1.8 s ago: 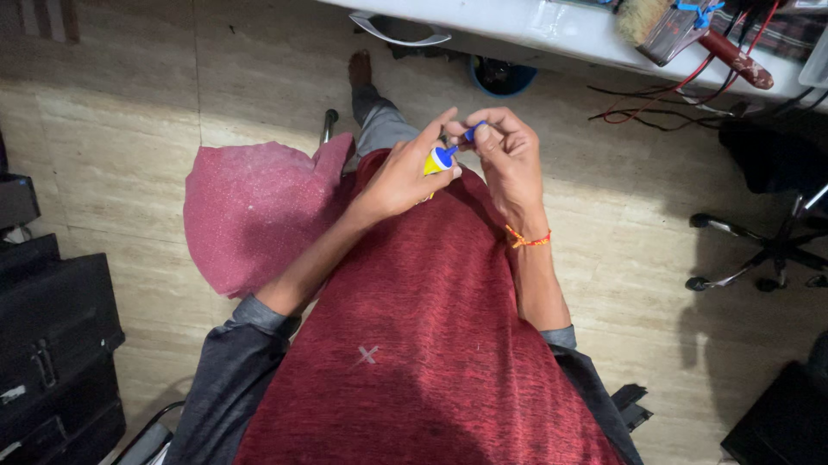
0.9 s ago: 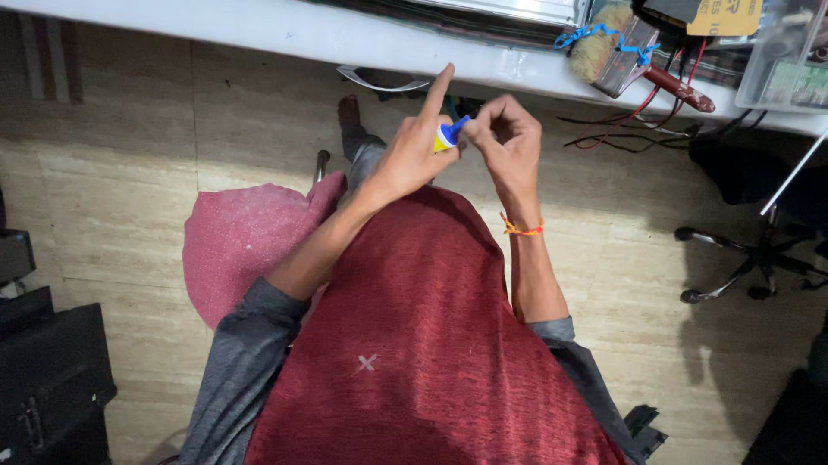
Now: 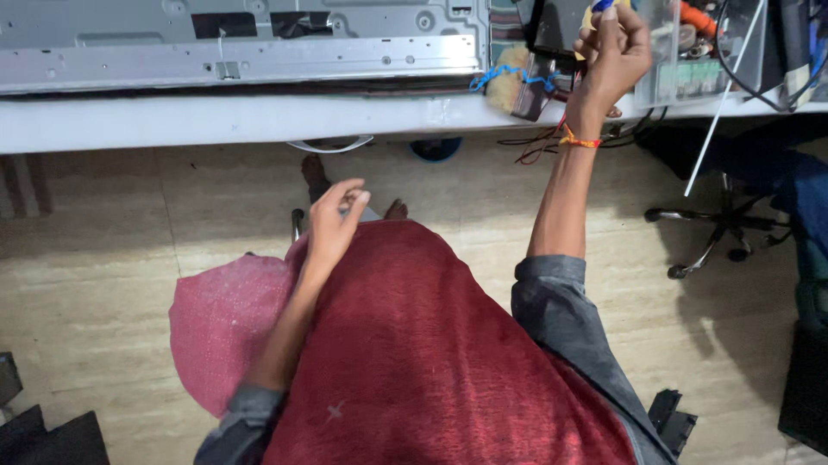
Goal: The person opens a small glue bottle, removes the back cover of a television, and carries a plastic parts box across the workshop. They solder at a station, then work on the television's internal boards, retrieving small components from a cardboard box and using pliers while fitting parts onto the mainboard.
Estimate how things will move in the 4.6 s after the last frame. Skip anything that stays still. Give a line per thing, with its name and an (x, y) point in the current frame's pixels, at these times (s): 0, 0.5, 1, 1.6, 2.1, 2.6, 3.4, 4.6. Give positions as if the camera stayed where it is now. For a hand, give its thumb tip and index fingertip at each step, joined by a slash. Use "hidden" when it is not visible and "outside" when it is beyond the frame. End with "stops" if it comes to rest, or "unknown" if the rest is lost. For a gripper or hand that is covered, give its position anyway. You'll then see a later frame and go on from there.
yellow glue tube: (591, 17) (403, 169) (343, 171) hidden hidden hidden hidden hidden
small blue glue cap: (603, 5) (427, 157) (365, 164) hidden hidden hidden hidden hidden
pink-lined tool drawer with white handle: (330, 142) (338, 148) (327, 173) (325, 207) (331, 182) (334, 139) stops
flat-screen television: (246, 41) (246, 41) (246, 41) (246, 41) (246, 41) (246, 41) outside outside
left hand: (365, 193)/(359, 178) (286, 146)/(306, 135) (329, 162)/(331, 164) (340, 232)/(338, 222) (332, 199)/(331, 199) (178, 150)/(180, 147) outside outside
right hand: (617, 2)/(618, 0) (439, 150)/(435, 152) (370, 159)/(366, 157) (264, 142)/(255, 146) (338, 183)/(331, 186) (451, 119)/(435, 112) (540, 91)/(520, 43) unknown

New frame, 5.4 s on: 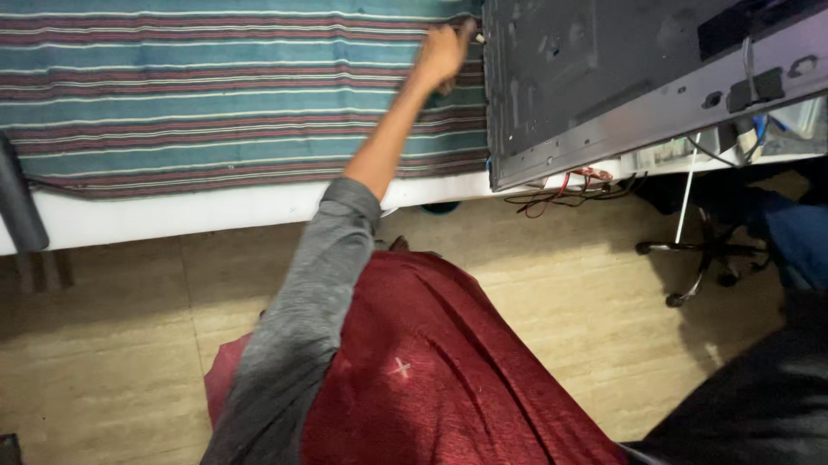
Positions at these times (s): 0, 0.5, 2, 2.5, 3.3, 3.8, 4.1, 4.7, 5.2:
flat-screen television: (647, 71) (628, 67) (255, 99) (314, 76) (328, 124) (295, 104) stops
left hand: (481, 8)/(468, 38) (386, 8)/(376, 31) (78, 124)/(55, 89) (80, 149)/(58, 110) (38, 138)/(24, 115) (247, 191)/(251, 175) (322, 211)/(327, 200) (427, 190)/(431, 183) (454, 200)/(459, 196)
right hand: (761, 94)/(781, 46) (666, 87)/(694, 38) outside (88, 258)/(91, 228) (59, 281)/(74, 255) (313, 170)/(315, 159) (468, 98)/(470, 93) (534, 24)/(546, 17) (719, 160)/(716, 160)

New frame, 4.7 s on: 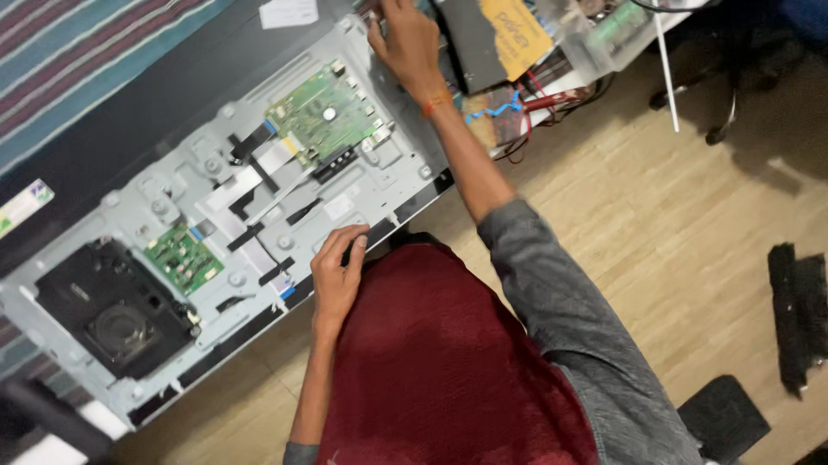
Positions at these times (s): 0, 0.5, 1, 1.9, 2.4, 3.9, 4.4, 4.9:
black and yellow sandpaper: (498, 39) (498, 39) (498, 39) outside (814, 26) outside (602, 30) (687, 89)
clear plastic parts box: (615, 28) (615, 28) (615, 28) (615, 28) (615, 28) (615, 28) (600, 41) (687, 95)
left hand: (362, 239)/(364, 228) (392, 233)/(395, 224) (412, 210)/(416, 203) (443, 52)/(437, 39) (602, 23)/outside unknown
right hand: (376, 16)/(383, 3) (643, 34)/(641, 34) (482, 100)/(516, 61) (757, 10)/outside outside (625, 7)/outside (654, 63)/(649, 43) (752, 108)/(748, 76)

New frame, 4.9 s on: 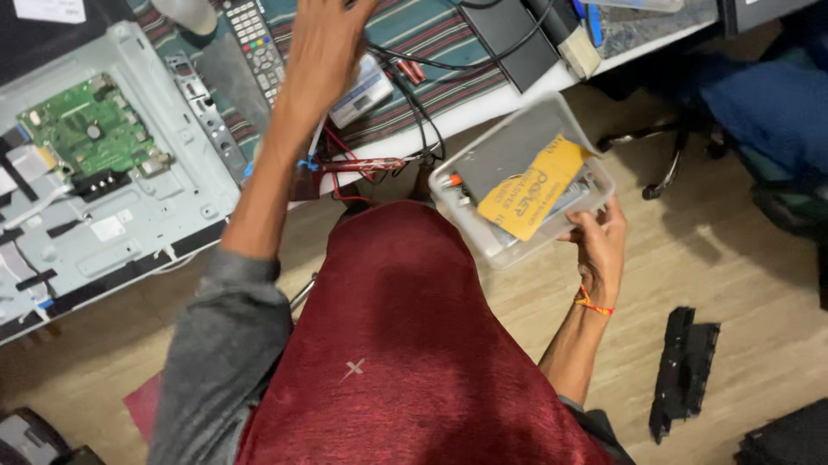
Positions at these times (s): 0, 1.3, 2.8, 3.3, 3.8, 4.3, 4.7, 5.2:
black and yellow sandpaper: (524, 174) (430, 136) (402, 186) (444, 187) (452, 181) (550, 196) (598, 276) (662, 318)
clear plastic parts box: (521, 181) (435, 141) (394, 185) (425, 179) (442, 166) (553, 191) (602, 276) (669, 320)
clear plastic lid: (637, 5) (739, 64) (252, 228) (294, 211) (308, 196) (529, 246) (738, 343) outside
left hand: (381, 53)/(393, 4) (379, 125)/(367, 85) (363, 153)/(350, 108) (389, 165)/(382, 130) (401, 170)/(389, 134) (510, 213)/(470, 167) (596, 201)/(588, 192) (713, 265)/(692, 255)
right hand: (575, 212)/(587, 176) (788, 30)/(777, 20) (447, 115)/(462, 78) (473, 169)/(503, 140) (480, 207)/(503, 188) (557, 254)/(552, 210) (625, 304)/(624, 283) (690, 368)/(660, 334)

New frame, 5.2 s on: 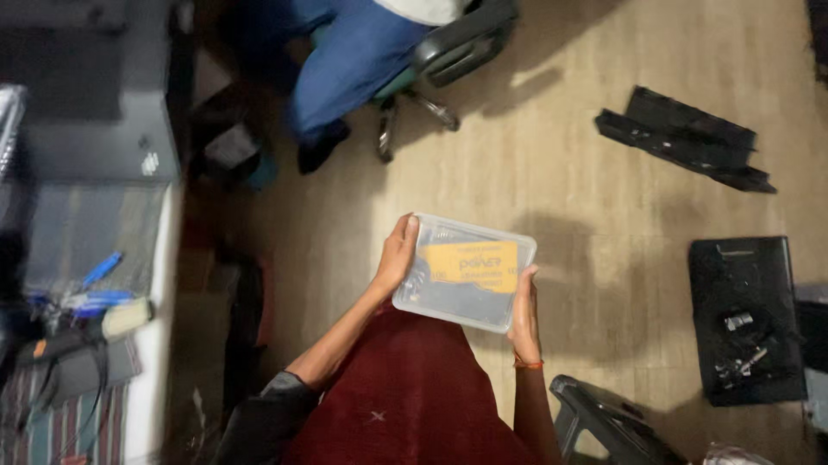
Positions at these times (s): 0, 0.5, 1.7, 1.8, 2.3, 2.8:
black and yellow sandpaper: (468, 271) (611, 132) outside outside outside outside
clear plastic parts box: (464, 274) (606, 134) outside outside outside outside
clear plastic lid: (464, 271) (609, 131) outside outside outside outside
left hand: (412, 221)/(416, 217) (575, 68)/(569, 87) outside outside outside outside
right hand: (534, 269)/(503, 263) (687, 143)/(638, 143) outside outside outside outside

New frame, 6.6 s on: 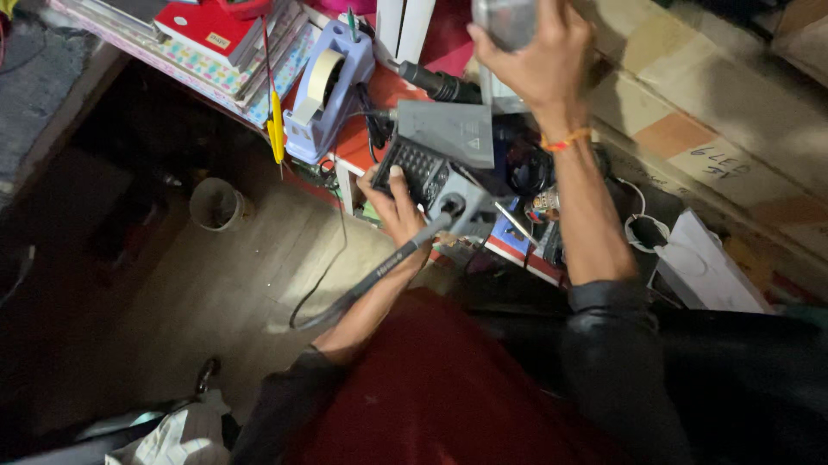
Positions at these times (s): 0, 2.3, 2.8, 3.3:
clear plastic parts box: (511, 52) hidden (472, 16) (472, 16)
grey soldering station with cable: (437, 185) (436, 148) (440, 139) (440, 121)
left hand: (390, 173)/(387, 170) (397, 139)/(392, 135) (400, 117)/(395, 115) (397, 92)/(391, 91)

